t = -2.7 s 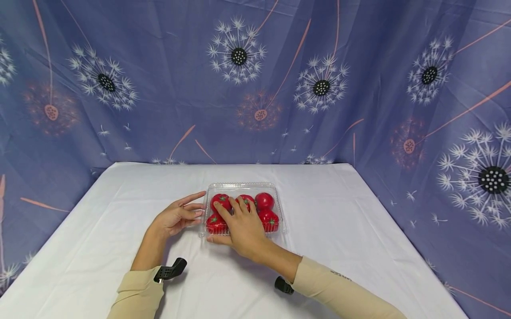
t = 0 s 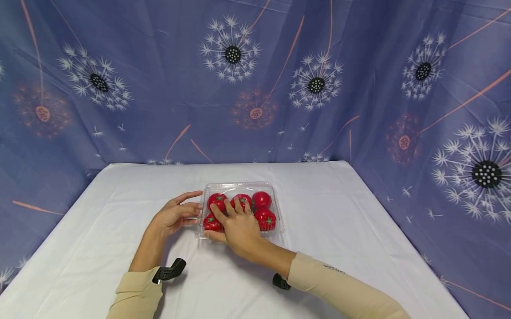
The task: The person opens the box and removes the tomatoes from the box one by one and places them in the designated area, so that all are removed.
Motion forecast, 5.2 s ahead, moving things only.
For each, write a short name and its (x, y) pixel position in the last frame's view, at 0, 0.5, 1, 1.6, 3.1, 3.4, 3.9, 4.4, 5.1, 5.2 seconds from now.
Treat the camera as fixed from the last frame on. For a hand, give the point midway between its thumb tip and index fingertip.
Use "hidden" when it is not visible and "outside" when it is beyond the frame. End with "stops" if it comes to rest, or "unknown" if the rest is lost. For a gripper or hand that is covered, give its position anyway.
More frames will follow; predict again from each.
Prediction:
clear plastic box lid: (239, 207) (239, 207) (239, 207) (239, 207) (237, 202) (238, 193) (239, 179) (237, 161) stops
right hand: (206, 221) (207, 220) (207, 222) (207, 222) (248, 213) (266, 199) (275, 179) (274, 160) (271, 165) (270, 166)

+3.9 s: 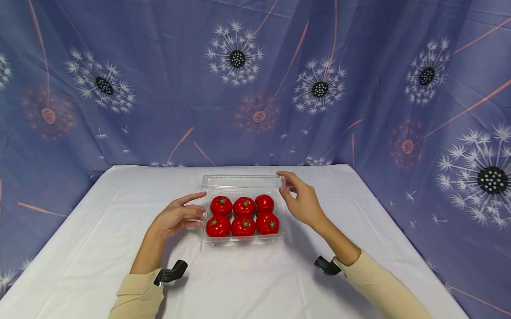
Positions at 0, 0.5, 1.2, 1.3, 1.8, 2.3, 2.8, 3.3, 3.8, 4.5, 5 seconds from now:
clear plastic box lid: (243, 182) (241, 164) (241, 160) (242, 162) (241, 168) (241, 175) stops
right hand: (279, 182) (278, 164) (274, 168) (273, 169) (273, 176) (272, 182) (272, 181) (273, 180) (270, 172) (245, 177) (225, 189)

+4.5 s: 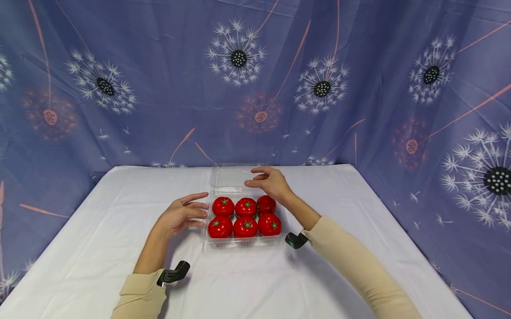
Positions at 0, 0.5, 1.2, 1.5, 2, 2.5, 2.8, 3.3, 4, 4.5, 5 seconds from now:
right hand: (247, 178) (226, 190) (219, 198) (218, 201) (217, 204) (217, 205) (217, 206) (216, 206) (218, 205) (219, 201) (217, 198)

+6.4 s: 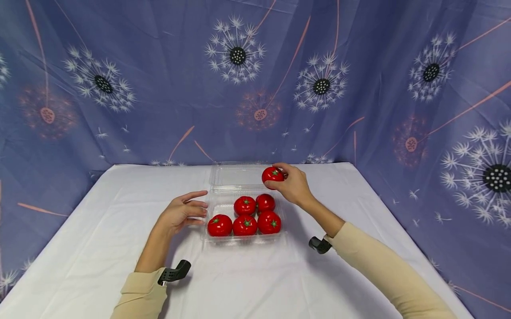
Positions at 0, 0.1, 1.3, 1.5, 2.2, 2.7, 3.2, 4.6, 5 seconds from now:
red tomato: (273, 177) (276, 177) (300, 188) (298, 189) (298, 189) (298, 189) (299, 188) hidden (298, 189)
right hand: (270, 174) (273, 175) (298, 186) (297, 187) (297, 186) (298, 185) (298, 186) (276, 178) (258, 185)

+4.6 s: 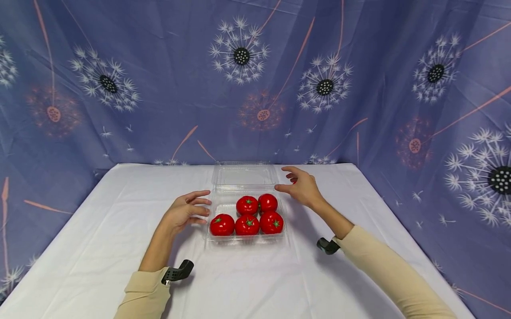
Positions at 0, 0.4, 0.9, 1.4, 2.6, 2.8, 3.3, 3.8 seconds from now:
right hand: (279, 178) (261, 185) (248, 194) (246, 202) (242, 206) stops

